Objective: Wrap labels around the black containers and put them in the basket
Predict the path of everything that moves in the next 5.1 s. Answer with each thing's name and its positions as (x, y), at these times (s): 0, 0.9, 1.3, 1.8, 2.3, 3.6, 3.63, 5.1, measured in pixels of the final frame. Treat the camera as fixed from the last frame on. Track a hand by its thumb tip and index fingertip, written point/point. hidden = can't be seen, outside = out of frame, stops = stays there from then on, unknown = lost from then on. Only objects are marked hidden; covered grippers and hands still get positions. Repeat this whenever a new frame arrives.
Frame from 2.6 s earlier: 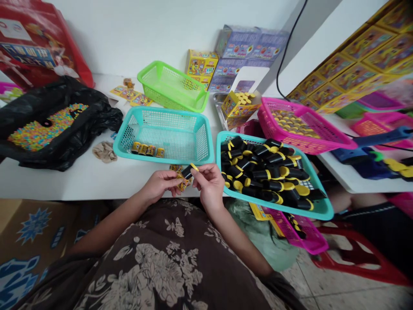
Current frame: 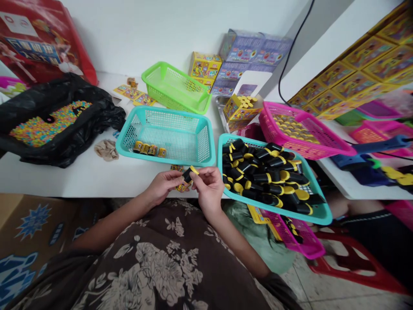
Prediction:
black container with yellow lid: (189, 174) (188, 178) (190, 175) (186, 176) (185, 179) (187, 176) (187, 176) (181, 180)
left hand: (185, 179)/(186, 177) (181, 175)/(183, 175) (182, 176)/(184, 175) (182, 175)/(183, 174) (183, 180)/(181, 179) (182, 176)/(180, 174) (183, 177)/(179, 173) (180, 171)/(183, 173)
right hand: (192, 173)/(202, 174) (192, 176)/(191, 171) (195, 172)/(194, 170) (185, 179)/(190, 177) (186, 181)/(192, 180) (183, 182)/(185, 170) (183, 182)/(184, 170) (184, 186)/(180, 177)

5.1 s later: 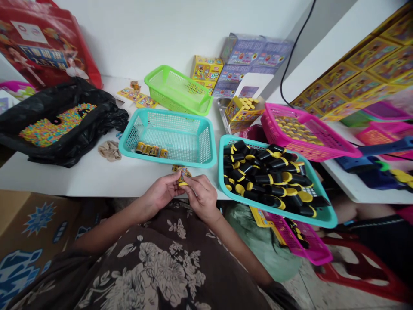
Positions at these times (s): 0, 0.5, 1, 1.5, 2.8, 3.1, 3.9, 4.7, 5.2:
yellow printed label: (183, 177) (183, 175) (183, 178) (182, 176) (183, 177) (183, 179) (182, 180) (185, 180) (185, 185)
left hand: (181, 172)/(185, 174) (180, 171)/(185, 175) (183, 173)/(186, 180) (182, 173)/(184, 177) (182, 172)/(186, 177) (183, 176)/(184, 179) (180, 174)/(173, 178) (191, 190)/(185, 175) (194, 194)/(187, 183)
right hand: (185, 187)/(182, 177) (187, 184)/(185, 174) (187, 185)/(184, 178) (185, 185)/(183, 176) (186, 185)/(184, 175) (187, 187)/(183, 182) (187, 188)/(188, 177) (187, 193)/(188, 172) (187, 192)/(188, 179)

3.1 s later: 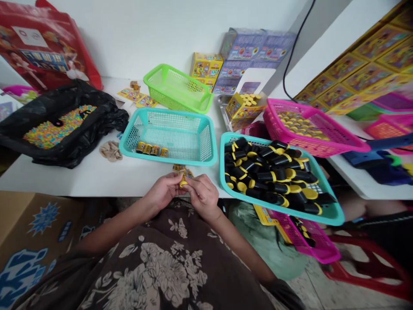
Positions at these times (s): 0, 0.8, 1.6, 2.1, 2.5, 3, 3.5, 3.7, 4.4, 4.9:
black container with yellow lid: (183, 181) (185, 180) (187, 179) (187, 183) (188, 180) (185, 177) (183, 175) (183, 174) (174, 175) (158, 176)
yellow printed label: (183, 177) (183, 179) (185, 179) (186, 183) (186, 181) (184, 180) (185, 181) (185, 181) (179, 182) (165, 178)
left hand: (183, 175)/(185, 178) (180, 173)/(173, 177) (192, 189)/(185, 174) (195, 193)/(187, 181) (191, 188)/(187, 176) (186, 183)/(186, 175) (182, 179)/(185, 174) (182, 179)/(186, 174) (174, 182)/(180, 180) (157, 182)/(165, 179)
right hand: (187, 185)/(183, 180) (188, 187)/(188, 176) (187, 192)/(188, 171) (187, 191)/(188, 178) (188, 190)/(189, 173) (193, 176)/(186, 172) (190, 175)/(188, 173) (190, 177)/(189, 172) (180, 176)/(184, 175) (165, 175)/(167, 174)

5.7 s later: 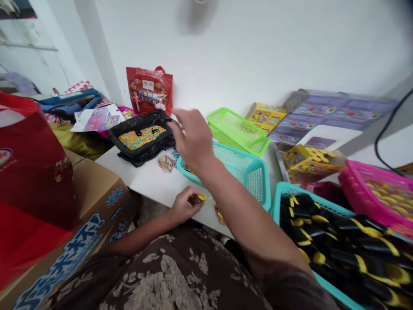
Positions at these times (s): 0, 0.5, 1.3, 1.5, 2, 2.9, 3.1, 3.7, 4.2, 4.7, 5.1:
black container with yellow lid: (197, 199) (200, 193) (232, 208) (233, 212) stops
yellow printed label: (194, 200) (209, 196) (227, 207) (227, 211) (228, 212) (230, 210) stops
left hand: (203, 204)/(201, 198) (203, 199)/(199, 188) (233, 212)/(235, 207) (235, 215)/(237, 211) (235, 217)/(239, 211) (236, 204)/(225, 209) (235, 203)/(225, 209) (233, 200)/(233, 207) (234, 202)/(237, 208) (231, 201)/(233, 208) (234, 205)/(237, 213)
right hand: (179, 129)/(174, 122) (216, 194)/(213, 194) (238, 207)/(235, 210) (237, 210)/(235, 213) (236, 213)/(234, 212) (233, 220)/(234, 206) (234, 219)/(236, 206) (233, 220)/(236, 206) (233, 216)/(235, 204) (232, 216)/(233, 204) (232, 217)/(231, 206)

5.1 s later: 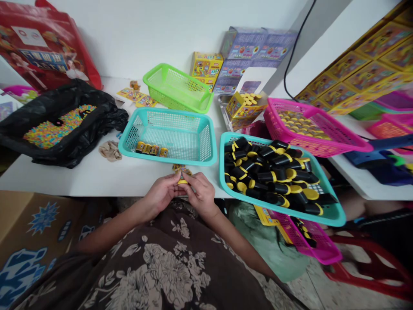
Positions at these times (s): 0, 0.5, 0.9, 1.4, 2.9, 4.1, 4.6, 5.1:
left hand: (182, 173)/(187, 178) (181, 171)/(184, 177) (182, 175)/(185, 180) (182, 173)/(183, 178) (183, 178)/(184, 181) (183, 175)/(184, 179) (184, 176)/(182, 171) (179, 173)/(172, 180)
right hand: (184, 184)/(180, 174) (186, 182)/(183, 174) (188, 184)/(184, 176) (186, 185)/(180, 176) (186, 185)/(181, 179) (185, 184)/(182, 177) (185, 185)/(189, 179) (182, 188)/(186, 177)

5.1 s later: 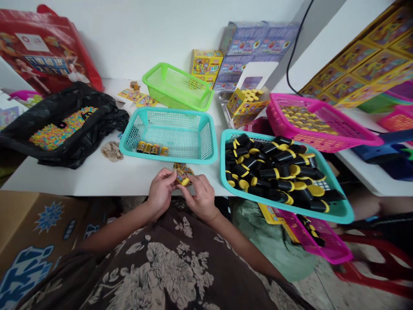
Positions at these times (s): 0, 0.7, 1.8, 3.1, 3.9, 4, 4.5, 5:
yellow printed label: (181, 177) (181, 177) (186, 178) (187, 179) (185, 179) (187, 179) (189, 180) (189, 183)
left hand: (178, 172)/(172, 179) (179, 172)/(172, 179) (183, 174)/(178, 181) (187, 184)/(188, 185) (187, 173)/(184, 176) (188, 174)/(186, 177) (193, 176)/(191, 179) (191, 174)/(191, 177)
right hand: (182, 187)/(185, 175) (187, 185)/(185, 172) (187, 183)/(189, 173) (190, 181)/(187, 170) (191, 186)/(191, 171) (193, 187)/(192, 174) (197, 187)/(195, 176) (198, 187)/(193, 177)

